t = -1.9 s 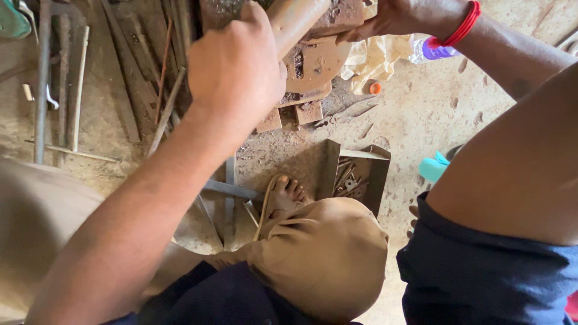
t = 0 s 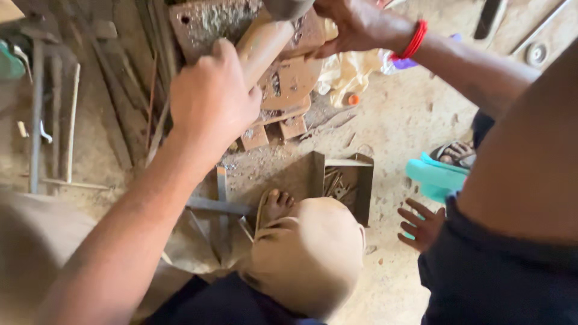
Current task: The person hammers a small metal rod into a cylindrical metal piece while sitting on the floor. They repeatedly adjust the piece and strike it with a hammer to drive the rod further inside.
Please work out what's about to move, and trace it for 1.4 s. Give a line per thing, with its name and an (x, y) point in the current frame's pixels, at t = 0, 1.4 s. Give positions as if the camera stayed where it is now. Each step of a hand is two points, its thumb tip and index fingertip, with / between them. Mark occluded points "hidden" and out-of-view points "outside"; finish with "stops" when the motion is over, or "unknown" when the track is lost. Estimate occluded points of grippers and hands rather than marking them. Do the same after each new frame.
rusty metal cylinder: (260, 50) (266, 69)
left hand: (252, 85)/(226, 64) (266, 102)/(237, 88)

